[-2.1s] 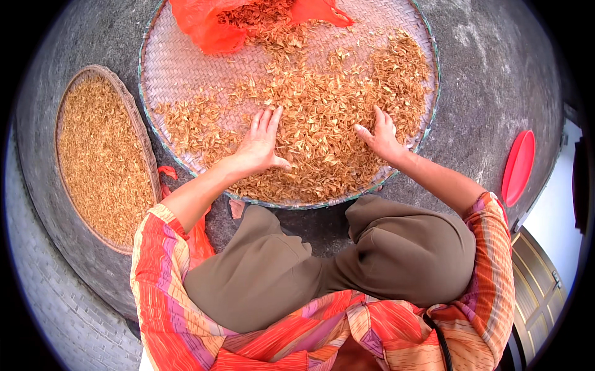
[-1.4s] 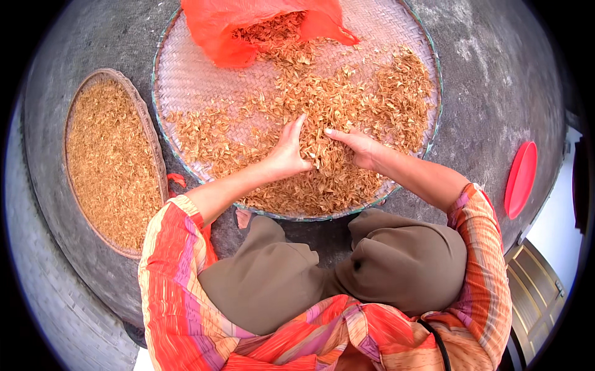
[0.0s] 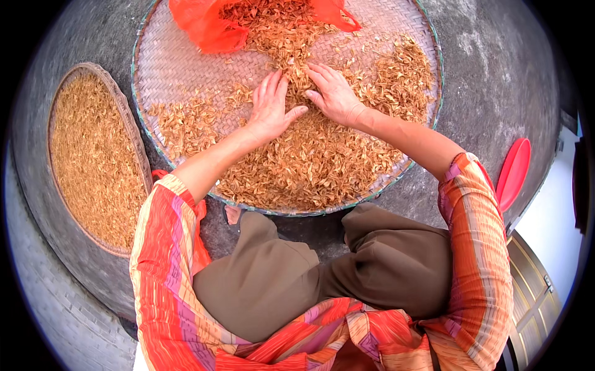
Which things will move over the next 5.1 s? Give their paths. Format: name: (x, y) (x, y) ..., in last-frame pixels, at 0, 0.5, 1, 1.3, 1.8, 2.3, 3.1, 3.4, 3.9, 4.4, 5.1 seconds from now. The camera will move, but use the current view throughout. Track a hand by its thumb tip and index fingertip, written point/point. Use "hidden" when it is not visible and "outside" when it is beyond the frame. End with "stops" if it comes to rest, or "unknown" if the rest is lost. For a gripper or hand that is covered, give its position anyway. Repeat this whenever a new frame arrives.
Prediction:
red plastic bag: (253, 17) (253, 17) (253, 17) (253, 17) (253, 17) (253, 17) (253, 17) outside outside outside (232, 18)
pile of dried golden-brown flakes: (302, 134) (304, 150) (302, 149) (319, 141) (310, 149) (306, 133) (302, 133) stops
left hand: (303, 109)/(286, 74) (230, 133)/(217, 99) (238, 131)/(216, 111) (296, 153)/(275, 114) (296, 177)/(273, 125) (305, 156)/(278, 106) (226, 52)/(237, 25) (193, 31)/(197, 27) (142, 16)/(149, 7) (186, 95)/(184, 75) (297, 77)/(288, 55)
right hand: (310, 93)/(309, 70) (368, 106)/(375, 80) (366, 105)/(377, 85) (342, 118)/(348, 91) (327, 137)/(351, 106) (300, 120)/(303, 112) (343, 20)/(353, 10) outside outside outside (304, 80)/(300, 63)

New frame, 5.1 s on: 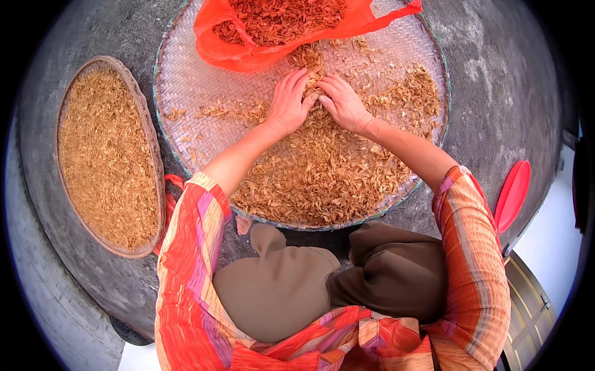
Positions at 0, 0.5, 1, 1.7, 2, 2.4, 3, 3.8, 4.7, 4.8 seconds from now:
pile of dried golden-brown flakes: (316, 153) (329, 170) (328, 169) (326, 123) (311, 12) (322, 178) (326, 179) (329, 165) (323, 162) (323, 162)
left hand: (315, 97)/(307, 75) (287, 193)/(277, 141) (328, 188)/(314, 135) (325, 141)/(316, 80) (318, 11)/outside (271, 144)/(270, 102) (307, 215)/(302, 165) (325, 178)/(324, 134) (244, 122)/(249, 116) (250, 140)/(256, 135)
right hand: (321, 100)/(319, 83) (368, 141)/(374, 116) (319, 149)/(337, 131) (325, 94)/(317, 97) outside (346, 101)/(343, 77) (347, 192)/(374, 158) (326, 145)/(336, 133) (385, 96)/(387, 92) (418, 91)/(419, 81)

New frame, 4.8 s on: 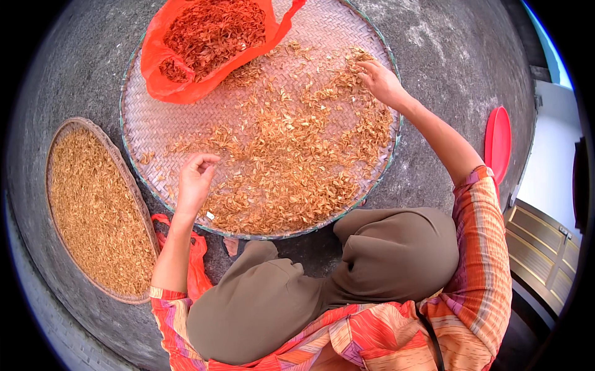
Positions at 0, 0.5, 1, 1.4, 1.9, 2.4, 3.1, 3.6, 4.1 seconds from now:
pile of dried golden-brown flakes: (288, 167) (286, 161) (287, 159) (283, 163) (286, 162) (278, 180) (285, 175) (285, 175) (292, 172)
left hand: (214, 166)/(218, 160) (234, 172)/(239, 166) (241, 168)/(245, 160) (241, 170)/(246, 163) (235, 167)/(239, 159) (223, 158)/(227, 149) (233, 92)/(225, 81) (250, 170)/(253, 158) (252, 169)/(258, 161)
right hand: (357, 75)/(357, 66) (349, 72)/(350, 60) (345, 63)/(351, 48) (351, 53)/(357, 44) (326, 61)/(328, 43) (268, 136)/(253, 123) (241, 89)/(239, 74) (318, 122)/(311, 106) (361, 98)/(368, 85)

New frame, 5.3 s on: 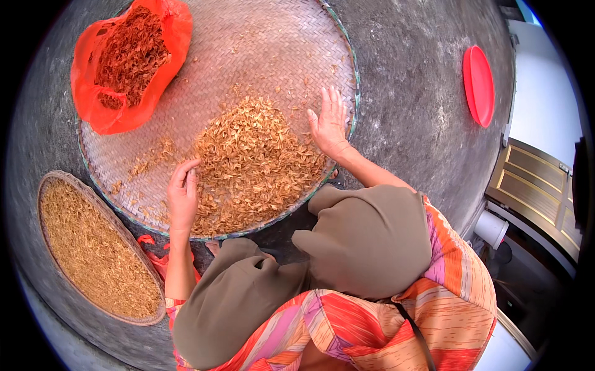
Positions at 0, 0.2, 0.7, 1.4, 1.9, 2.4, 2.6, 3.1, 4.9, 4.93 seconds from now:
pile of dried golden-brown flakes: (253, 162) (249, 165) (247, 164) (247, 164) (247, 164) (247, 164) (247, 164) (247, 164) (237, 160) (238, 158)
left hand: (188, 175)/(194, 165) (194, 177)/(198, 167) (186, 176)/(190, 165) (186, 169)/(190, 159) (187, 166)/(190, 157) (189, 165)/(193, 156) (185, 169)/(189, 159) (190, 166)/(194, 157) (225, 143)/(216, 130) (226, 140)/(218, 129)
right hand: (301, 117)/(314, 94) (300, 128)/(315, 106) (338, 93)/(337, 85) (345, 75)/(345, 76) (342, 70)/(336, 56) (335, 72)/(333, 53) (338, 81)/(335, 64) (321, 58)/(327, 40) (236, 141)/(232, 126) (234, 140)/(231, 125)

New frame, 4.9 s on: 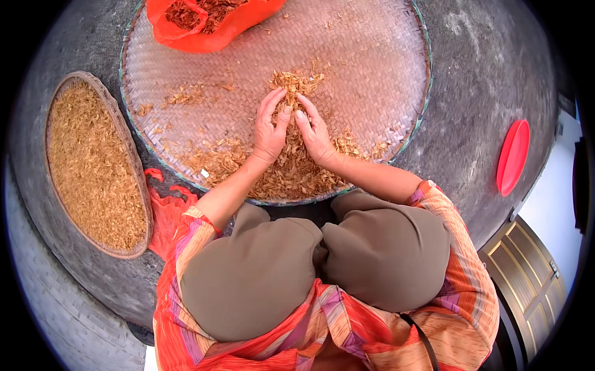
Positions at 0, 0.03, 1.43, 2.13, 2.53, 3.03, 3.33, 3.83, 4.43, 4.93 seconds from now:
pile of dried golden-brown flakes: (292, 130) (293, 128) (303, 145) (300, 117) (287, 112) (283, 94) outside (289, 144) stops
left hand: (288, 108)/(282, 92) (289, 106)/(285, 91) (304, 197)/(318, 189) (284, 142)/(295, 129) (273, 114)/(256, 92) (266, 79)/(262, 64) outside (181, 105)/(170, 90) (224, 112)/(210, 96) (143, 116)/(144, 114)
right hand: (299, 112)/(299, 95) (298, 109)/(298, 94) (370, 160)/(377, 139) (320, 115)/(330, 99) (302, 108)/(305, 85) (278, 83)/(279, 69) outside (306, 89)/(297, 82) (303, 112)/(300, 110) (307, 117)/(302, 115)

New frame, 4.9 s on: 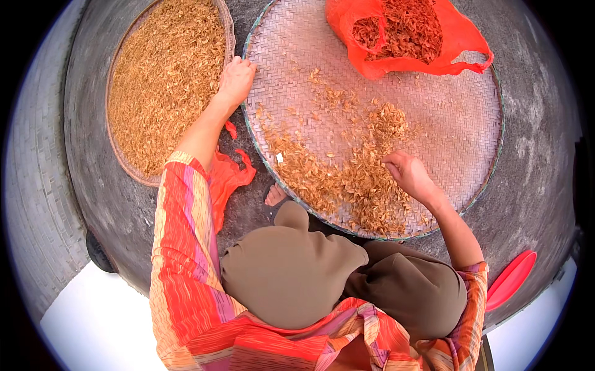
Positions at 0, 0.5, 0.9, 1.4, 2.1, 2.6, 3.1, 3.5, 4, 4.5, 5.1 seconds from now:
pile of dried golden-brown flakes: (363, 176) (363, 176) (363, 176) (363, 176) (363, 176) (358, 179) (352, 173) (352, 177) (364, 177) (377, 150) (378, 157)
left hand: (250, 72)/(252, 71) (294, 127)/(294, 122) (249, 68)/(251, 63) (252, 68)/(250, 68) (253, 113)/(260, 95) (316, 167)/(323, 150) (284, 186)/(290, 145) (293, 193)/(301, 153) (338, 197)/(350, 160) (362, 113)/(366, 84) (384, 138)/(386, 131)
right hand: (390, 165)/(387, 162) (392, 164)/(390, 160) (389, 166)/(386, 161) (391, 166)/(388, 163) (390, 166)/(387, 161) (394, 172)/(391, 168) (399, 214)/(411, 200) (381, 227)/(399, 211) (369, 218)/(378, 205) (408, 158)/(417, 145) (393, 146)/(392, 135)

